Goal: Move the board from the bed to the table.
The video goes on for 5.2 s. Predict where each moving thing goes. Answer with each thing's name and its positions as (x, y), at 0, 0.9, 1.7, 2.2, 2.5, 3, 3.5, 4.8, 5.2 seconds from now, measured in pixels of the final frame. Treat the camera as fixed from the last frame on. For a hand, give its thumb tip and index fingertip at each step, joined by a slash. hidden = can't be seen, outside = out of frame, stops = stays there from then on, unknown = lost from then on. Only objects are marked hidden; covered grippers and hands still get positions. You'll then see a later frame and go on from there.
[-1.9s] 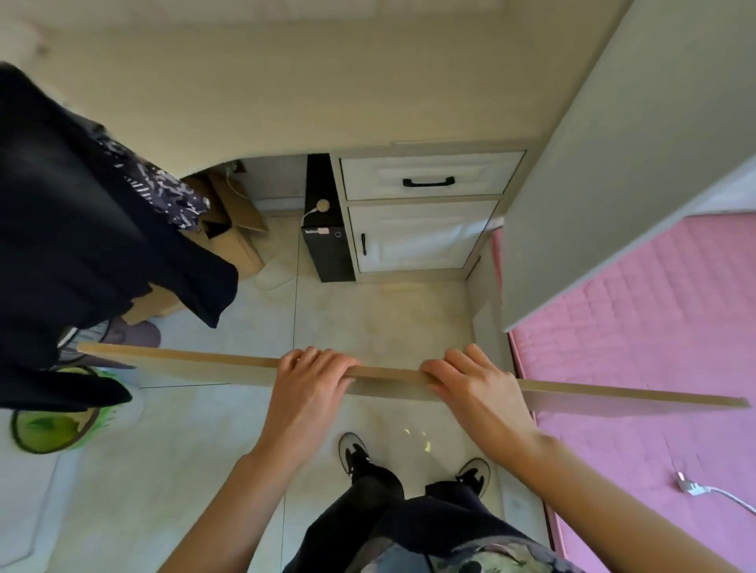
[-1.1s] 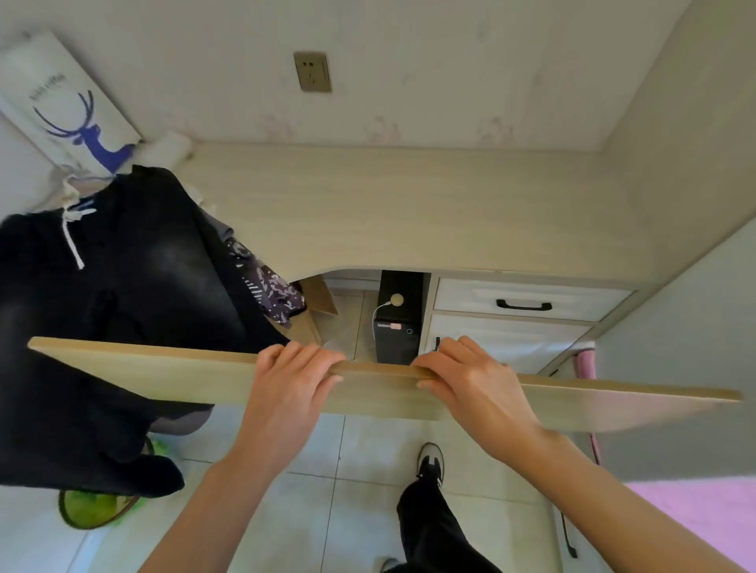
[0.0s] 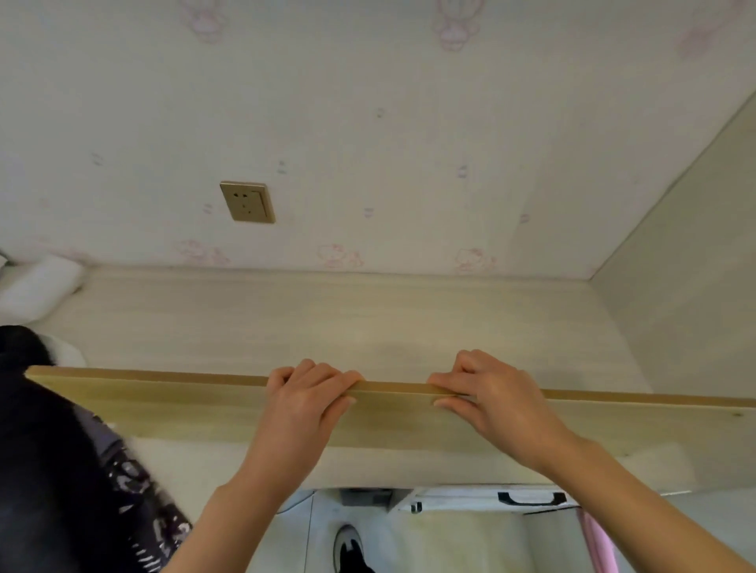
long wooden board: (390, 416) (374, 368) (363, 354) (351, 374) (349, 378) (344, 382) (346, 383) (330, 375) (330, 375)
left hand: (353, 393)/(361, 379) (337, 352)/(345, 343) (337, 368)/(328, 335) (328, 378)/(318, 346) (327, 378)/(318, 352) (326, 377)/(317, 355) (325, 376)/(316, 352) (313, 387)/(307, 364) (314, 383)/(309, 359)
right hand: (434, 404)/(425, 382) (402, 350)/(393, 340) (386, 315)/(378, 308) (371, 354)/(375, 316) (369, 357)/(372, 322) (369, 347)/(369, 327) (372, 395)/(384, 369) (375, 406)/(392, 380) (378, 400)/(395, 385)

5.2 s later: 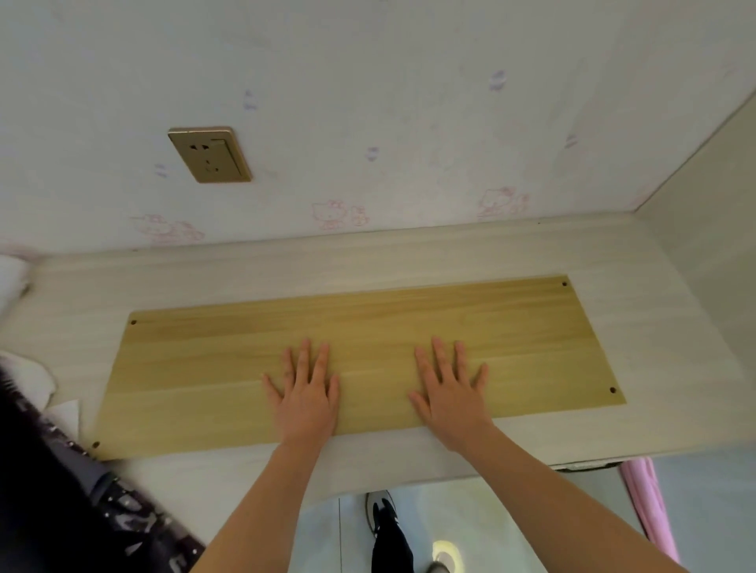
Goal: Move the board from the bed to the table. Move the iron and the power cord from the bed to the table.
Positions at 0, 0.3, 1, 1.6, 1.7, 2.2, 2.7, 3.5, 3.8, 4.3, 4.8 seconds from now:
left hand: (333, 374)/(321, 345) (339, 429)/(324, 392) outside outside outside outside outside outside outside outside outside
right hand: (410, 385)/(425, 361) (450, 423)/(463, 377) outside outside outside unknown

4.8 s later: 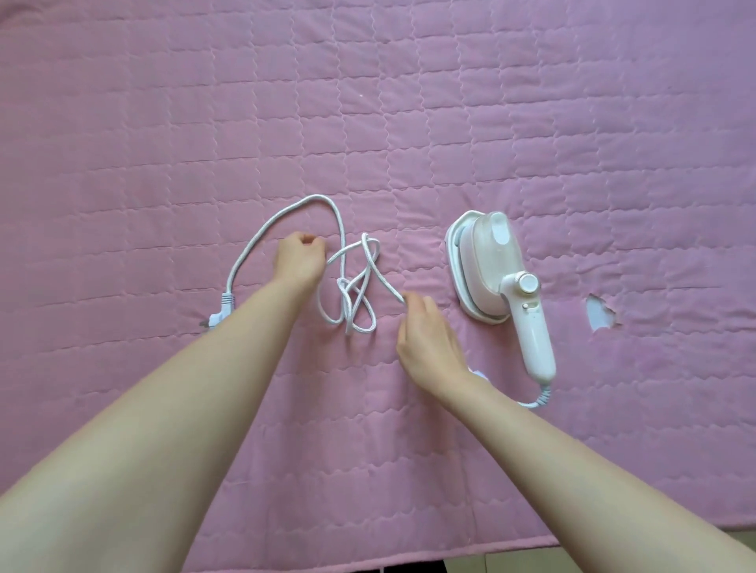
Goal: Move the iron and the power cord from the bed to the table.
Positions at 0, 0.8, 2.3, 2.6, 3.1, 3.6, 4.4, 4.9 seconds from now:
small white iron: (506, 275) (506, 275) (506, 275) (506, 275) (499, 269) (495, 276) (499, 266) (490, 227)
white iron resting base: (463, 272) (463, 272) (463, 272) (463, 272) (463, 272) (462, 264) (454, 275) (377, 255)
white power cord with plug: (354, 287) (351, 285) (387, 315) (404, 308) (415, 298) (431, 302) (426, 311) (335, 336)
left hand: (319, 241)/(326, 245) (333, 232)/(334, 237) (394, 286)/(404, 300) (426, 294)/(422, 297) (428, 277)/(421, 279) (457, 278)/(437, 282) (444, 277)/(441, 290) (355, 271)/(342, 288)
right hand: (412, 321)/(405, 308) (336, 316)/(372, 311) (421, 349)/(429, 318) (423, 338)/(432, 359) (501, 322)/(511, 311) (496, 327)/(515, 333) (519, 334)/(530, 335) (547, 389)/(566, 391)

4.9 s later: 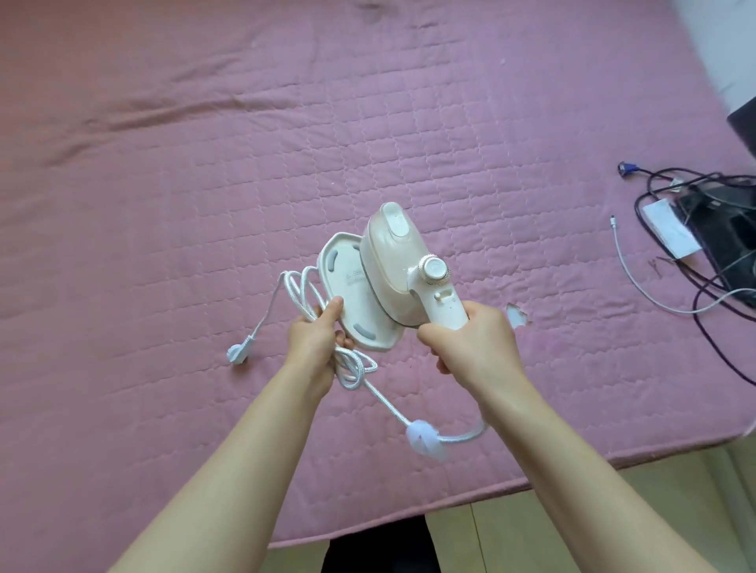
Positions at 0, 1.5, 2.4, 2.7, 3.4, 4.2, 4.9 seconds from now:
small white iron: (411, 269) (340, 311) (329, 307) (287, 316) outside hidden hidden
white iron resting base: (353, 291) (289, 388) (271, 383) (221, 445) hidden hidden hidden
white power cord with plug: (334, 340) (282, 424) (269, 440) (215, 534) outside hidden hidden
left hand: (342, 301)/(335, 312) (295, 418)/(287, 418) (276, 417)/(277, 422) (224, 482)/(225, 472) outside unknown
right hand: (428, 337)/(438, 338) (351, 368)/(358, 366) (361, 365)/(366, 361) (345, 395)/(348, 387) outside unknown

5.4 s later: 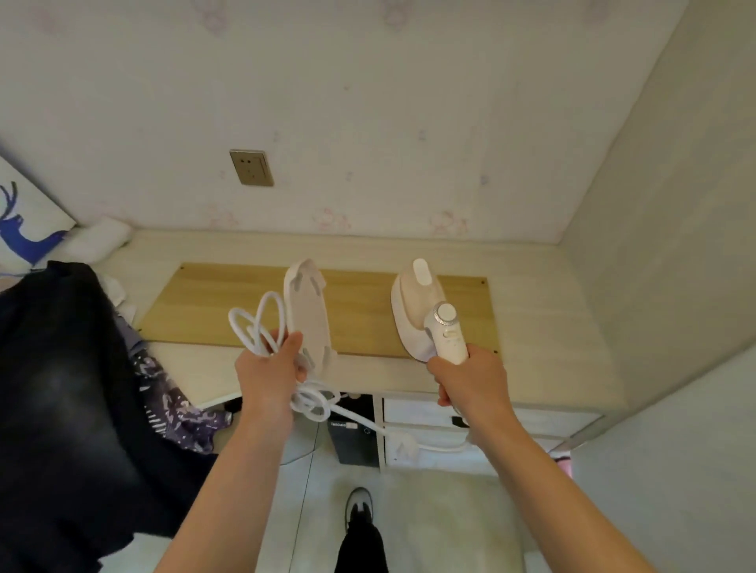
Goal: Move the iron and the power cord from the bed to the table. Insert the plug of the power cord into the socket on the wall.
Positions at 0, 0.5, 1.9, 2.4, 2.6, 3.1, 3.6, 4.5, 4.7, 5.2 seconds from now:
small white iron: (426, 312) (414, 259) (484, 269) (476, 274) (482, 282) (466, 295) (442, 307) (422, 300) stops
white iron resting base: (308, 320) (309, 251) (399, 276) (408, 283) (425, 281) (435, 285) (424, 287) (401, 278) (400, 280) (385, 270)
white power cord with plug: (286, 372) (301, 297) (373, 315) (372, 325) (389, 324) (406, 334) (405, 335) (385, 329) (385, 330) (361, 310)
left hand: (298, 335)/(299, 341) (312, 275)/(312, 277) (374, 303)/(370, 304) (380, 315)/(377, 319) (401, 313)/(398, 317) (423, 317)/(414, 328) (422, 319)/(412, 328) (402, 314)/(394, 321) (401, 315)/(394, 323) (374, 291)/(374, 296)
right hand: (434, 366)/(438, 366) (406, 290)/(410, 291) (480, 290)/(484, 293) (476, 297)/(479, 297) (484, 305)/(487, 306) (465, 317)/(469, 320) (437, 329)/(444, 329) (411, 320)/(420, 323) (411, 323)/(422, 324) (415, 313)/(438, 303)

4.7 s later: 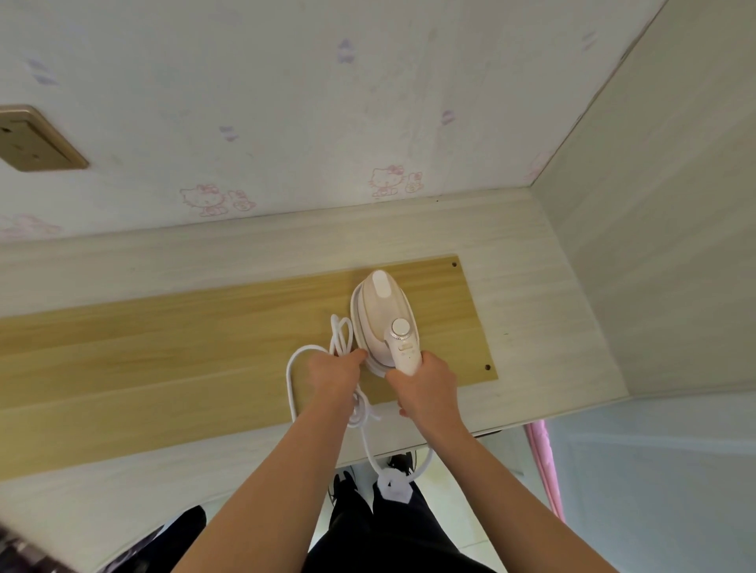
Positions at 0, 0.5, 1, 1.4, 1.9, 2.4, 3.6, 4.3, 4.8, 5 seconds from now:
white iron resting base: (361, 328) (342, 342) stops
white power cord with plug: (347, 376) (309, 370) (253, 377) (285, 340) (251, 330) (127, 399) (82, 412) (157, 384) (124, 373) (133, 365)
left hand: (364, 350)/(356, 360) (322, 337)/(321, 340) (268, 338)/(277, 345) (99, 399)/(132, 371) outside (22, 288)/(28, 327) (25, 335)/(49, 310) outside outside outside
right hand: (386, 376)/(399, 369) (390, 365)/(418, 338) (260, 402)/(266, 392) (285, 354)/(301, 361) (278, 346)/(288, 351) (233, 306)/(235, 296) outside (109, 296)/(112, 318) outside outside/(3, 175)

